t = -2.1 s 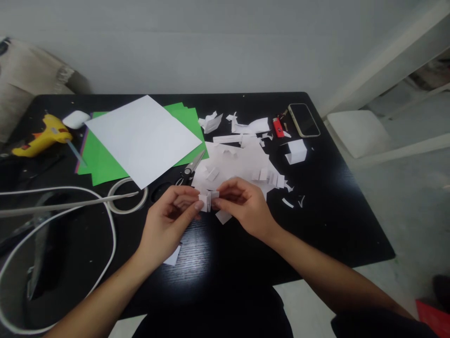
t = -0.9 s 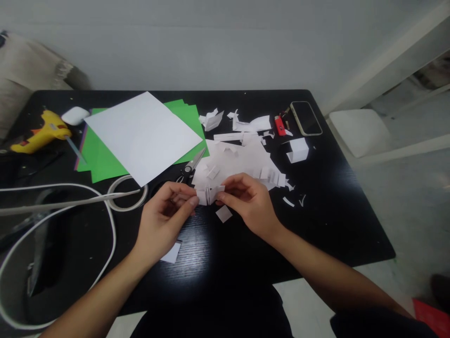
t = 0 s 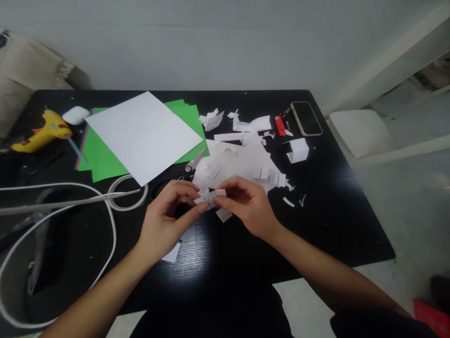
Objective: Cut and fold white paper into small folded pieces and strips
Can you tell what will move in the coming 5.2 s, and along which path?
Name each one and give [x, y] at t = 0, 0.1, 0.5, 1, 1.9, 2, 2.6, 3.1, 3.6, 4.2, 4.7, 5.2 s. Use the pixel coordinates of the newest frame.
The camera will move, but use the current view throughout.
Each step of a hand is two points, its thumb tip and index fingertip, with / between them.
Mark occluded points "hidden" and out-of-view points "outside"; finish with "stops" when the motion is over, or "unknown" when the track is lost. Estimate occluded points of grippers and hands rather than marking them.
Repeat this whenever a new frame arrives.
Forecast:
small folded white paper piece: [210, 196] [210, 196] [210, 196] [210, 201] [209, 203] [209, 204] [206, 207] [209, 198] [230, 187] [242, 177] [243, 170] [241, 175]
black-handled scissors: [188, 169] [188, 169] [188, 169] [188, 169] [188, 169] [188, 169] [188, 169] [188, 169] [187, 170] [186, 163] [204, 186] [208, 194]
left hand: [203, 205]/[200, 199] [204, 204]/[199, 199] [201, 204]/[195, 197] [200, 203]/[204, 192] [203, 202]/[202, 198] [202, 200]/[202, 198] [198, 198]/[199, 203] [198, 197]/[197, 206] [182, 188]/[175, 181] [181, 189]/[173, 183] [198, 211]/[180, 217] [200, 215]/[183, 223]
right hand: [213, 201]/[219, 192] [213, 200]/[219, 192] [215, 196]/[221, 189] [211, 203]/[215, 189] [212, 199]/[213, 194] [211, 199]/[213, 195] [207, 207]/[210, 200] [211, 203]/[213, 200] [220, 182]/[228, 182] [232, 170]/[238, 172] [239, 164]/[245, 167] [237, 169]/[242, 171]

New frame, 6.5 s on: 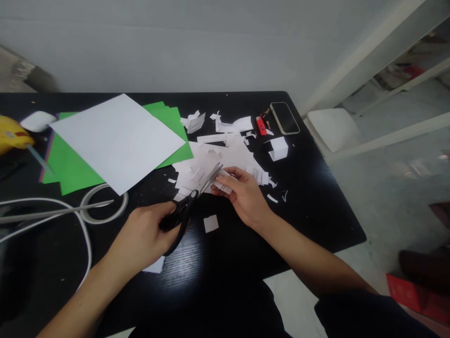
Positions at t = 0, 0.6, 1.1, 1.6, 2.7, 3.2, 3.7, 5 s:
small folded white paper piece: [221, 180] [220, 181] [215, 187] [196, 198] [188, 205] [188, 198] stops
black-handled scissors: [193, 195] [192, 195] [171, 177] stops
left hand: [185, 218]/[169, 232] [180, 217]/[166, 231] [165, 197]/[157, 195] [179, 205]/[176, 194] [181, 213]/[185, 209] [185, 213]/[183, 212] [188, 208]/[172, 209] [190, 210]/[183, 192]
right hand: [214, 175]/[220, 174] [214, 175]/[219, 175] [213, 178]/[210, 178] [198, 198]/[198, 191] [191, 216]/[191, 206] [192, 215]/[193, 209] [189, 210]/[207, 201] [193, 204]/[202, 193]

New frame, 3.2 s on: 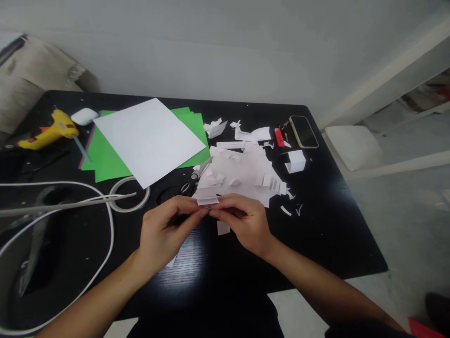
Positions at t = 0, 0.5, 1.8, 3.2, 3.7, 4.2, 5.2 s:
small folded white paper piece: [207, 198] [208, 200] [210, 198] [209, 211] [209, 209] [212, 206] [210, 202]
left hand: [203, 212]/[201, 211] [206, 208]/[191, 207] [207, 210]/[202, 192] [208, 209]/[204, 209] [203, 211]/[206, 211] [206, 214]/[213, 209] [204, 211]/[205, 206]
right hand: [210, 215]/[212, 209] [208, 210]/[224, 203] [212, 204]/[220, 196] [208, 215]/[216, 202] [209, 213]/[217, 210] [211, 211]/[216, 209] [210, 211]/[213, 204]

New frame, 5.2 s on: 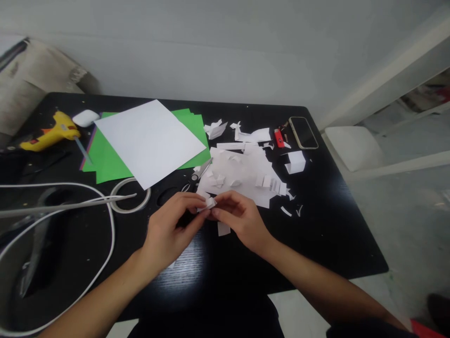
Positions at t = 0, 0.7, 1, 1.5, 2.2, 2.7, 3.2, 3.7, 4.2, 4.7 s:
right hand: [210, 211]/[213, 204] [211, 211]/[213, 205] [211, 208]/[215, 206] [211, 209]/[215, 207] [212, 205]/[211, 201] [211, 208]/[207, 203] [209, 213]/[208, 207] [208, 222]/[207, 205] [211, 210]/[208, 200] [211, 211]/[213, 207]

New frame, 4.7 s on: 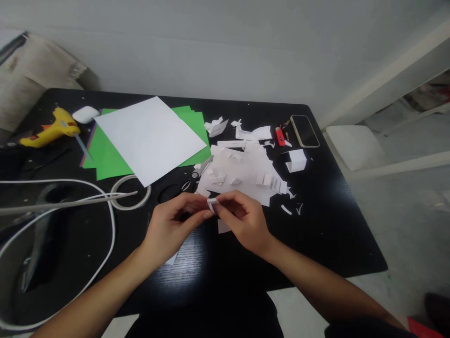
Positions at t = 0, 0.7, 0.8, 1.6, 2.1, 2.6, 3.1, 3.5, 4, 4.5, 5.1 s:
left hand: [211, 211]/[210, 202] [210, 210]/[212, 202] [209, 209]/[212, 202] [207, 204]/[208, 205] [205, 203]/[205, 205] [206, 203]/[206, 204] [207, 202]/[207, 205] [207, 203]/[206, 208] [207, 202]/[206, 208] [207, 201]/[203, 210] [208, 203]/[204, 213]

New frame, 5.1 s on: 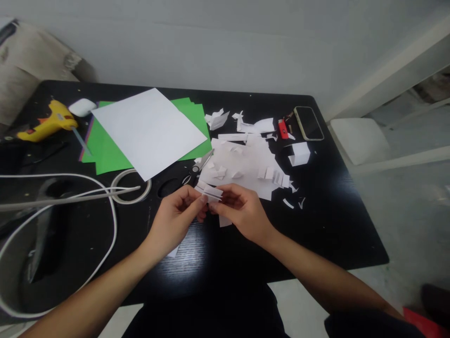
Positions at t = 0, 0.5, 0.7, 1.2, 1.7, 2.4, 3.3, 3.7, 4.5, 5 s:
small folded white paper piece: [212, 193] [213, 194] [213, 194] [213, 194] [214, 193] [204, 190] [211, 194] [221, 185] [211, 196] [210, 197]
left hand: [209, 197]/[205, 207] [210, 197]/[208, 208] [211, 197]/[209, 207] [210, 197]/[209, 207] [210, 200]/[208, 208] [199, 193]/[197, 203] [213, 203]/[208, 209] [198, 191]/[196, 197] [208, 208]/[205, 210] [211, 209]/[210, 212]
right hand: [208, 207]/[210, 194] [206, 209]/[212, 195] [207, 209]/[212, 196] [207, 208]/[211, 197] [208, 208]/[212, 196] [213, 200]/[217, 190] [210, 204]/[215, 208] [218, 195]/[224, 204] [210, 208]/[217, 211] [209, 210]/[216, 211]

